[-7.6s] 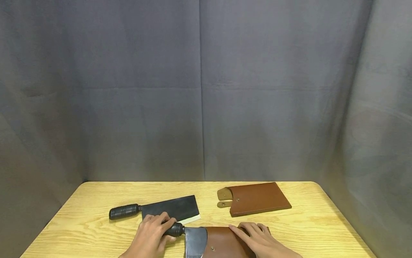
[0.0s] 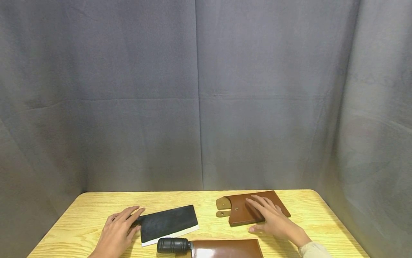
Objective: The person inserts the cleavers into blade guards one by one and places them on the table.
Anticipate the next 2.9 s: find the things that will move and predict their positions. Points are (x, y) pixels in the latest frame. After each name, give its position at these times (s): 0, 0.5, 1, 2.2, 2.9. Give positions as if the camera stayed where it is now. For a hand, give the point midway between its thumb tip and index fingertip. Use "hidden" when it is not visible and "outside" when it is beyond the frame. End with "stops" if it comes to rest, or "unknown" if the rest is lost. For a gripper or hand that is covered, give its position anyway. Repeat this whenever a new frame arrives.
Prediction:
left hand: (148, 213) (141, 215) (138, 215) stops

